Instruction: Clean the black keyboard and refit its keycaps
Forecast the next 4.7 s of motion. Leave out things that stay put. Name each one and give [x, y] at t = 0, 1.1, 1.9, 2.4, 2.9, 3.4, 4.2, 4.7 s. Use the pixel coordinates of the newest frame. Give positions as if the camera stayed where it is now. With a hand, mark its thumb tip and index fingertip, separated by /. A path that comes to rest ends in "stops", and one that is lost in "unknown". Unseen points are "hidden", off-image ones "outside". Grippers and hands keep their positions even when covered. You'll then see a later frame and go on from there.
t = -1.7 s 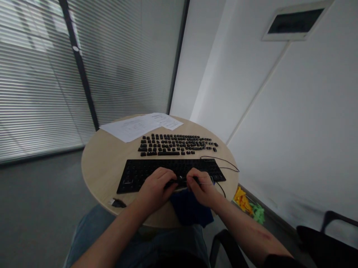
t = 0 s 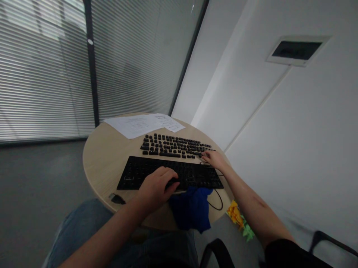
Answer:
black wire keycap puller: hidden [225, 161] [215, 175] [211, 173] [210, 175] [213, 178] [218, 179] [209, 181]
black keycap: hidden hidden hidden hidden hidden hidden [207, 180] [199, 179]
left hand: [175, 182]/[177, 180] [175, 183]/[175, 186] [174, 189]/[178, 181] [174, 190]/[179, 181] [173, 190]/[178, 181] [173, 188]/[178, 181] [172, 189]/[177, 181] [175, 186]/[181, 177]
right hand: [203, 157]/[203, 156] [229, 150]/[216, 158] [213, 165]/[213, 176] [205, 164]/[208, 173] [205, 170]/[208, 180] [211, 169]/[211, 180] [220, 168]/[217, 178] [212, 172]/[209, 185]

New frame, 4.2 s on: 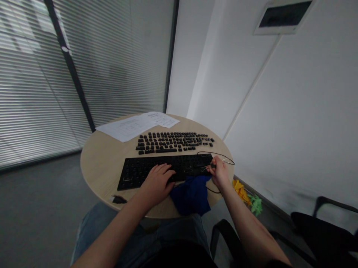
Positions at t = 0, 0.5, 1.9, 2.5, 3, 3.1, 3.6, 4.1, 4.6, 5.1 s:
black wire keycap puller: [214, 166] [203, 170] [189, 168] hidden hidden hidden hidden [220, 140] [212, 160] [210, 163]
black keycap: [201, 169] [191, 170] [171, 171] [172, 171] [199, 148] stops
left hand: [171, 183]/[175, 174] [172, 180]/[177, 171] [167, 173]/[169, 170] [168, 174]/[171, 170] [170, 175]/[173, 169] [170, 176]/[173, 173] [170, 178]/[174, 178] [169, 177]/[173, 178] [170, 177]/[173, 177] [170, 181]/[173, 175]
right hand: [214, 156]/[213, 166] [204, 161]/[204, 173] [190, 168]/[182, 163] [175, 175]/[171, 171] [201, 149]/[200, 149] [201, 149]/[201, 149] [199, 149]/[197, 148] [218, 133]/[211, 133] [209, 154]/[212, 162] [205, 156]/[208, 163]

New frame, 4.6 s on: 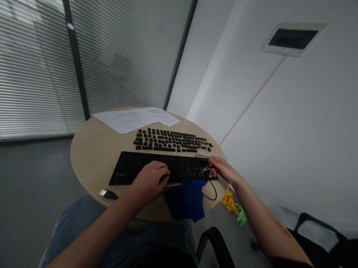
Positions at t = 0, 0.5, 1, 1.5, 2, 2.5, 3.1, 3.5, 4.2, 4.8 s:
black wire keycap puller: [212, 165] [209, 167] [206, 166] [207, 167] [208, 170] [209, 173] [208, 173] [181, 178] [182, 177] [187, 174]
black keycap: hidden hidden hidden hidden hidden hidden [197, 173] [171, 175] [170, 174] [170, 171]
right hand: [210, 158]/[211, 167] [204, 159]/[206, 167] [201, 162]/[203, 170] [202, 163]/[204, 171] [204, 165]/[206, 174] [209, 164]/[208, 173] [207, 163]/[205, 173] [181, 170]/[180, 181] [181, 170]/[181, 181] [189, 169]/[185, 179]

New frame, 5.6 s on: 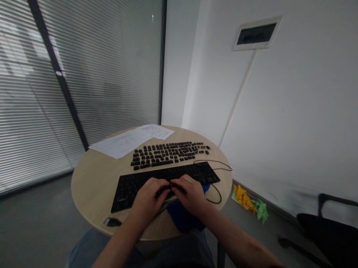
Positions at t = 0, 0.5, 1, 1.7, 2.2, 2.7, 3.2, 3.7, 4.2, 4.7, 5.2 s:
black wire keycap puller: hidden hidden hidden [217, 154] [212, 171] [211, 172] [211, 173] [212, 173] [180, 177] [178, 178] [178, 182]
black keycap: [170, 184] [195, 157] stops
black keycap: hidden hidden hidden hidden hidden hidden hidden [205, 178] [172, 183] [169, 184] [168, 186]
left hand: [166, 189]/[168, 186] [168, 189]/[170, 183] [169, 192]/[171, 186] [169, 191]/[172, 191] [169, 193]/[172, 194] [169, 197]/[175, 192] [169, 198]/[174, 193] [169, 198]/[174, 193] [169, 191]/[172, 184] [166, 189]/[168, 187] [164, 191]/[167, 188]
right hand: [173, 189]/[170, 183] [197, 159]/[196, 158] [200, 157]/[198, 157] [216, 144]/[208, 153] [207, 161]/[211, 170] [205, 162]/[211, 172] [207, 166]/[212, 176] [211, 161]/[214, 172] [175, 164]/[180, 175] [175, 165]/[178, 177] [174, 170]/[177, 181]

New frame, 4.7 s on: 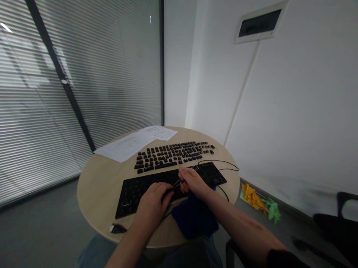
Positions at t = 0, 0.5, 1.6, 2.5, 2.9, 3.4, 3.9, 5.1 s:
black wire keycap puller: [182, 181] [182, 185] [179, 186] hidden hidden [225, 150] [223, 170] [222, 172]
black keycap: [173, 187] [172, 188] [168, 185] [207, 155] [204, 155] [203, 157] stops
left hand: [170, 192]/[172, 190] [168, 194]/[172, 191] [165, 191]/[166, 185] [170, 192]/[173, 187] [170, 193]/[174, 188] [172, 193]/[175, 193] [174, 197]/[177, 187] [174, 197]/[177, 188]
right hand: [178, 168]/[182, 180] [177, 173]/[181, 183] [170, 189]/[168, 184] [208, 157]/[208, 157] [206, 156]/[205, 156] [224, 140]/[217, 149] [216, 160]/[223, 170] [215, 167]/[221, 177]

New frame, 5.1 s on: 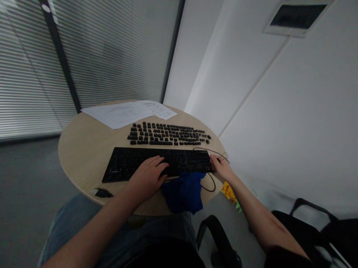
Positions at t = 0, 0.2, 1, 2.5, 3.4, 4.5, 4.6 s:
black wire keycap puller: [214, 162] [215, 162] hidden [186, 158] [187, 160] [190, 160] [190, 163]
left hand: [164, 175]/[168, 166] [163, 175]/[168, 167] [165, 173]/[169, 166] [163, 168]/[166, 167] [161, 167]/[165, 165] [163, 168]/[165, 165] [164, 170]/[165, 166]

